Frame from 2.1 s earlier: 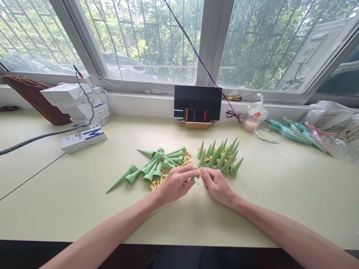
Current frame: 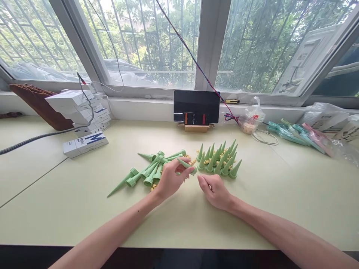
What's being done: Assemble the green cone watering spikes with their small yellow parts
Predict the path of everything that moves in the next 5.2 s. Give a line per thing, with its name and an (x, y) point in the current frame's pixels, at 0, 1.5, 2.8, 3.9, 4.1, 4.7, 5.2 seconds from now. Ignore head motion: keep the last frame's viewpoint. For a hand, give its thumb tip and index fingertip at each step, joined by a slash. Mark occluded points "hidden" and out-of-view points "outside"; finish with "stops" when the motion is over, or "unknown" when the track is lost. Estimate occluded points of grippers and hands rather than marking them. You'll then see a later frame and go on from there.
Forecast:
green cone watering spike: (188, 167) (195, 151) stops
green cone watering spike: (176, 163) (176, 163) (176, 163) (180, 162) (180, 161) (182, 159) (191, 170)
left hand: (194, 168)/(191, 165) (199, 144)/(193, 153) (181, 165)/(182, 162) (181, 164)/(183, 164) (181, 163)/(184, 161) (186, 163)/(189, 155) (192, 173)/(199, 166)
right hand: (199, 177)/(209, 188) (195, 186)/(208, 193) (196, 184)/(208, 191) (195, 184)/(206, 193) (195, 184)/(205, 194) (196, 178)/(195, 186) (198, 170)/(192, 171)

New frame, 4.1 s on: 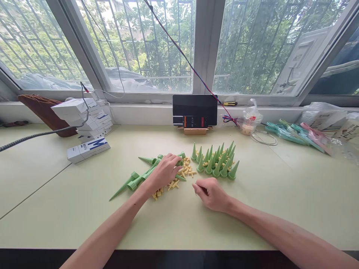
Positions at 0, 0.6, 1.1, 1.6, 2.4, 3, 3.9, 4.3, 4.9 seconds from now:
green cone watering spike: (179, 164) (181, 162) (190, 172) (192, 174) (192, 170) stops
left hand: (181, 166)/(184, 164) (185, 166)/(188, 158) (191, 175)/(199, 168) (192, 177)/(201, 169) (194, 174)/(193, 176) (191, 176)/(190, 179) (192, 176)/(190, 179) (193, 175)/(190, 179) (194, 174)/(191, 177)
right hand: (195, 186)/(204, 196) (196, 181)/(195, 188) (198, 172)/(192, 173) (196, 175)/(194, 174) (198, 174)/(197, 170) (200, 176)/(194, 169) (199, 181)/(193, 176) stops

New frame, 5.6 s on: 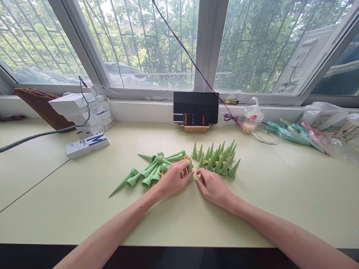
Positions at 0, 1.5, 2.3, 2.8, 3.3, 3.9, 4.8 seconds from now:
left hand: (193, 172)/(192, 173) (194, 165)/(191, 167) (194, 166)/(192, 168) (193, 167)/(191, 169) (194, 168)/(192, 170) (194, 168)/(193, 171) (194, 177)/(195, 165)
right hand: (199, 180)/(197, 180) (199, 172)/(199, 174) (198, 172)/(198, 174) (197, 174)/(199, 177) (196, 175)/(200, 180) (197, 175)/(202, 182) (199, 172)/(206, 183)

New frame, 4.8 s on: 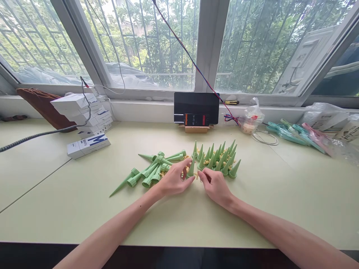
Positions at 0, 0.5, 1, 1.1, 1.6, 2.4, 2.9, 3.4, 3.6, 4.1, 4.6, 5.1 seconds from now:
right hand: (199, 172)/(206, 184) (201, 170)/(208, 184) (201, 167)/(209, 183) (202, 167)/(209, 182) (200, 169)/(201, 174) (200, 170)/(204, 178) (201, 170)/(209, 181) (200, 170)/(201, 174) (199, 171)/(198, 169) (198, 173)/(194, 168) (198, 173)/(194, 177) (200, 172)/(204, 183)

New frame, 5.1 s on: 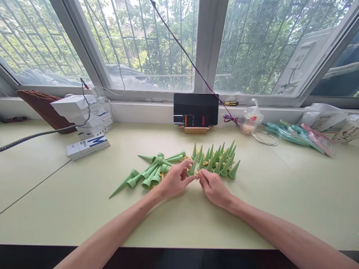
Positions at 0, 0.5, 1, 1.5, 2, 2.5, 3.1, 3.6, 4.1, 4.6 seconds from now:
green cone watering spike: (193, 168) (193, 168) (194, 169) (194, 171) (194, 173) stops
left hand: (195, 176)/(194, 167) (195, 177)/(194, 170) (192, 177)/(196, 171) (191, 167)/(195, 168) (194, 168)/(193, 174) (194, 170)/(194, 175) (194, 170)/(192, 174) (195, 172)/(193, 176) stops
right hand: (199, 173)/(203, 184) (200, 172)/(200, 183) (202, 170)/(201, 183) (202, 169)/(202, 183) (203, 170)/(203, 182) (204, 168)/(204, 182) stops

